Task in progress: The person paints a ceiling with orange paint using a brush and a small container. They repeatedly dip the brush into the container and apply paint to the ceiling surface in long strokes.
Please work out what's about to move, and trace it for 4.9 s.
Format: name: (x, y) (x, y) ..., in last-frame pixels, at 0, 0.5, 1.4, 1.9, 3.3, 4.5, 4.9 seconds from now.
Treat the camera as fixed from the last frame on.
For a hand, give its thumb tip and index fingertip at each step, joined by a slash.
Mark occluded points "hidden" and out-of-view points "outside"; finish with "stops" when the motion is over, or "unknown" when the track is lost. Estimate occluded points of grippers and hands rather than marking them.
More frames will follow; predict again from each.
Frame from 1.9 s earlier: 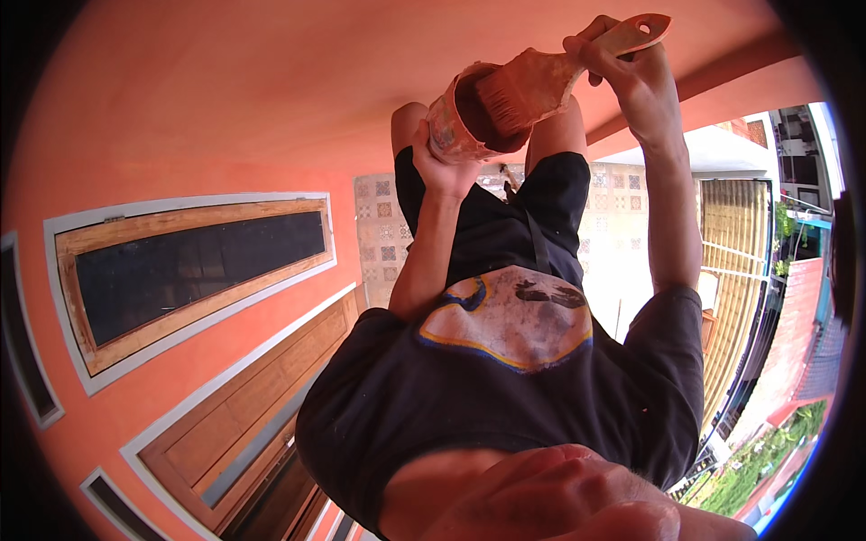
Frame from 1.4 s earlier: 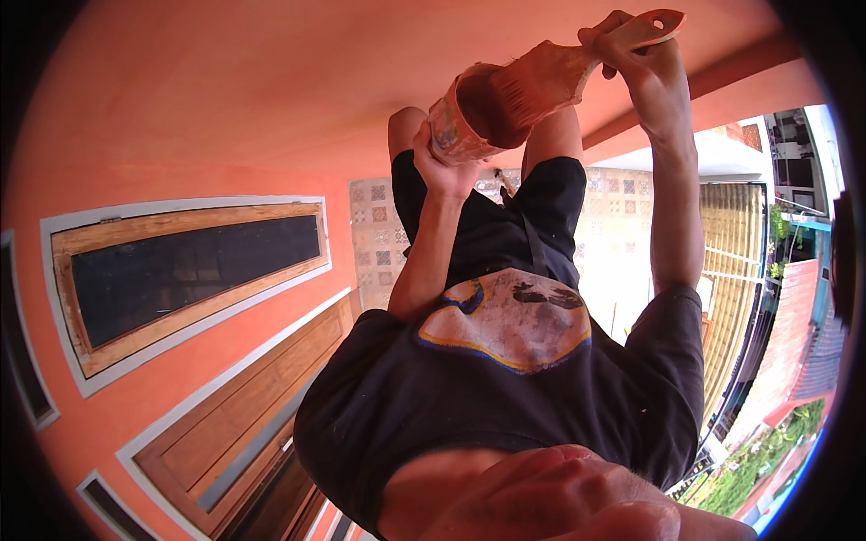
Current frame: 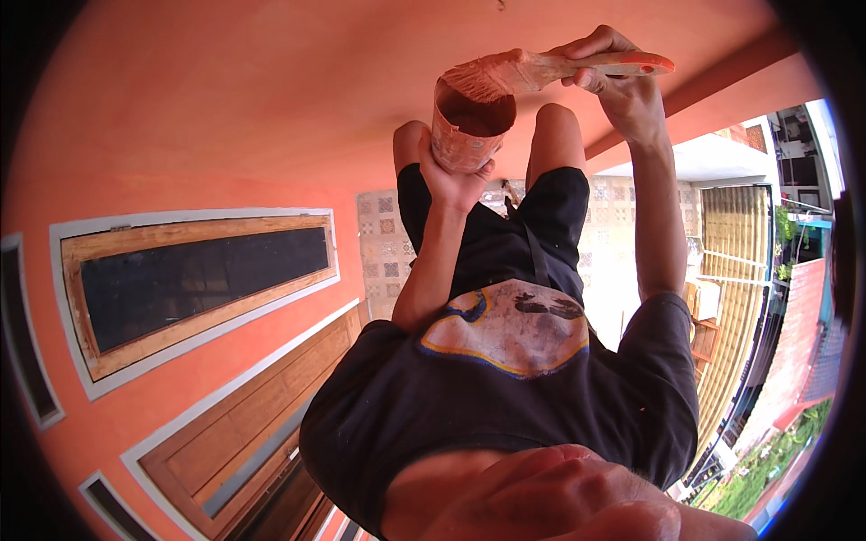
small paint container: (471, 123) (464, 118) (475, 117) (473, 117) (435, 109) (386, 124) (369, 127)
wooden-handled paintbrush: (552, 69) (561, 86) (574, 80) (575, 72) (536, 66) outside outside
left hand: (420, 127)/(460, 110) (415, 126)/(455, 106) (420, 123)/(454, 107) (414, 123)/(448, 105) (391, 127)/(428, 102) (352, 139)/(386, 111) (337, 142)/(373, 111)
right hand: (572, 78)/(570, 55) (585, 94)/(581, 90) (574, 71)/(568, 72) (571, 62)/(568, 66) (556, 67)/(543, 62) outside outside

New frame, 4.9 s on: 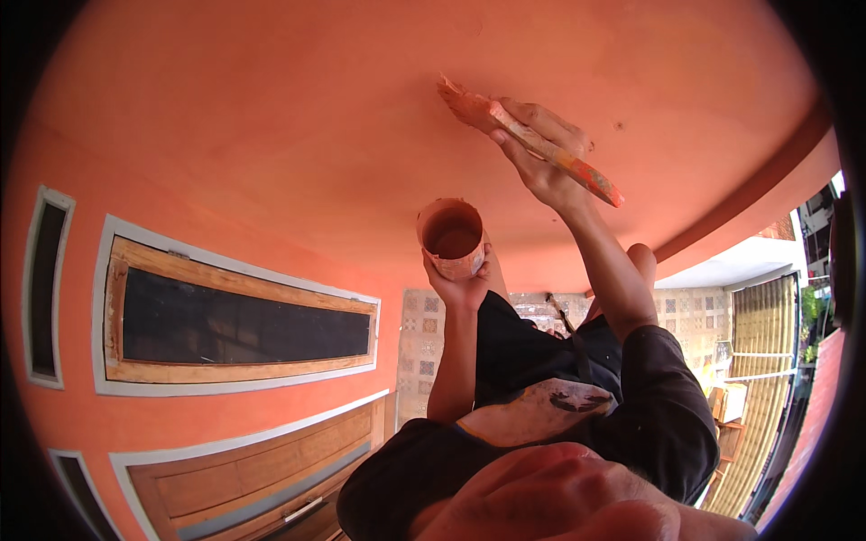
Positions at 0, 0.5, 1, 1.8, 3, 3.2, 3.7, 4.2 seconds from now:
wooden-handled paintbrush: (517, 130) (594, 88) (480, 164) (571, 69) (538, 37) (458, 131) (498, 87) (645, 111)
right hand: (494, 130)/(496, 103) (576, 80)/(585, 55) (470, 155)/(458, 135) (546, 60)/(528, 35) (508, 10)/outside (462, 125)/(433, 112) (497, 95)/(476, 73) (614, 86)/(625, 72)

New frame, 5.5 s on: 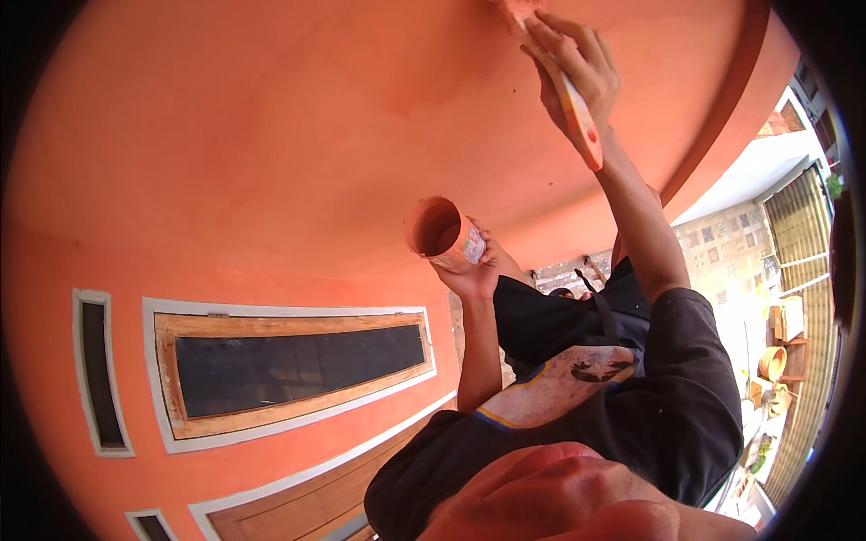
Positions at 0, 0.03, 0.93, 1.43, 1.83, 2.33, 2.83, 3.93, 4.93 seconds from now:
small paint container: (444, 234) (441, 229) (441, 235) (440, 237) (442, 239) (439, 239) (439, 228) (442, 216) (456, 211)
wooden-handled paintbrush: (544, 58) (519, 66) (451, 132) (438, 167) (401, 99) (502, 25) (620, 36) (635, 92) (533, 124)
left hand: (426, 243)/(457, 213) (426, 241)/(456, 211) (423, 250)/(451, 218) (426, 253)/(451, 220) (424, 254)/(449, 222) (422, 256)/(448, 223) (428, 243)/(456, 213) (427, 231)/(459, 202) (439, 218)/(478, 191)
right hand: (531, 50)/(519, 31) (520, 63)/(502, 45) (450, 129)/(434, 122) (443, 158)/(413, 161) (416, 94)/(377, 96) (455, 12)/outside outside (578, 31)/(587, 17) (519, 124)/(513, 113)

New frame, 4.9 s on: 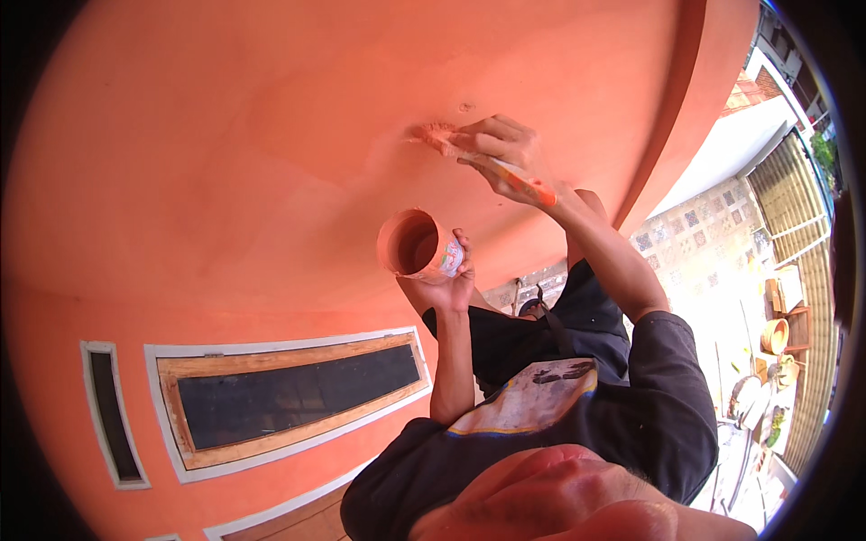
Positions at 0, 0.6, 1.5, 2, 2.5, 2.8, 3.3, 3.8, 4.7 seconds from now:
small paint container: (419, 248) (426, 250) (423, 267) (423, 270) (423, 280) (416, 282) (416, 285) (430, 269) (500, 250)
wooden-handled paintbrush: (478, 158) (478, 136) (473, 64) outside (458, 76) (405, 200) (483, 113) (614, 82) (600, 197)
left hand: (403, 256)/(438, 226) (410, 261)/(440, 231) (403, 278)/(429, 247) (401, 280)/(419, 250) (401, 292)/(419, 258) (398, 295)/(416, 262) (403, 291)/(421, 261) (413, 275)/(441, 244) (465, 246)/(499, 225)
right hand: (464, 159)/(455, 151) (470, 133)/(458, 119) (452, 42)/(432, 31) outside (429, 74)/(420, 60) (408, 197)/(381, 198) (477, 102)/(465, 88) (579, 42)/(589, 29) (604, 186)/(592, 188)

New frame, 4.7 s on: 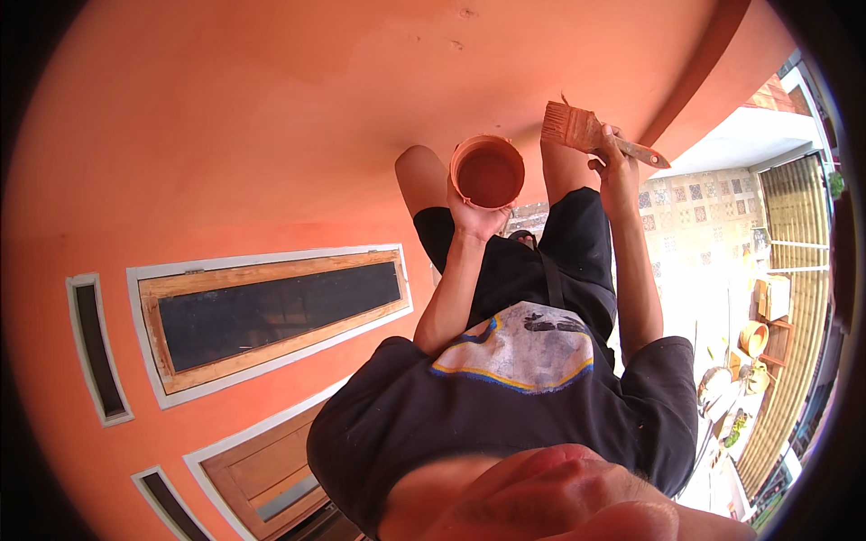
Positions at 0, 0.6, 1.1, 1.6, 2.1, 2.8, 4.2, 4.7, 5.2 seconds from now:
small paint container: (487, 173) (490, 181) (485, 187) (477, 189) (474, 196) (485, 184) (489, 175) (489, 174) (503, 161)
wooden-handled paintbrush: (601, 138) (577, 133) (533, 152) (518, 167) (485, 175) (500, 171) (508, 151) (545, 130) (519, 140)
left hand: (450, 164)/(488, 147) (444, 181)/(478, 167) (443, 181)/(480, 161) (432, 188)/(460, 163) (434, 188)/(466, 158) (427, 187)/(470, 156) (438, 176)/(472, 155) (440, 171)/(476, 153) (456, 160)/(488, 142)
right hand: (607, 127)/(594, 127) (597, 124)/(582, 115) (533, 149)/(537, 139) (510, 165)/(512, 156) (466, 189)/(473, 176) (483, 180)/(476, 166) (492, 148)/(496, 146) (556, 106)/(552, 111) (515, 146)/(512, 129)

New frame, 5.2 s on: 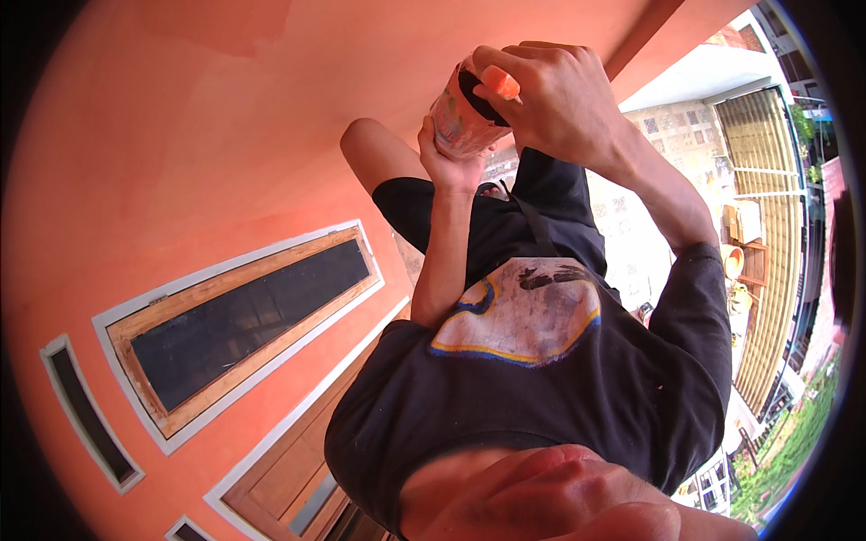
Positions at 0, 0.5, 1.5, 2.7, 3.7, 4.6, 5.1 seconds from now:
small paint container: (467, 111) (453, 101) (472, 88) (466, 63) (452, 76) stops
wooden-handled paintbrush: (495, 83) (522, 84) (569, 63) outside outside outside outside
left hand: (415, 118)/(447, 93) (398, 115)/(431, 91) (431, 80)/(480, 67) (453, 72)/(496, 58) (446, 81)/(480, 63) (447, 76)/(486, 60) (440, 73)/(479, 61)
right hand: (491, 90)/(486, 72) (508, 95)/(510, 77) (583, 54)/(574, 49) outside outside outside outside

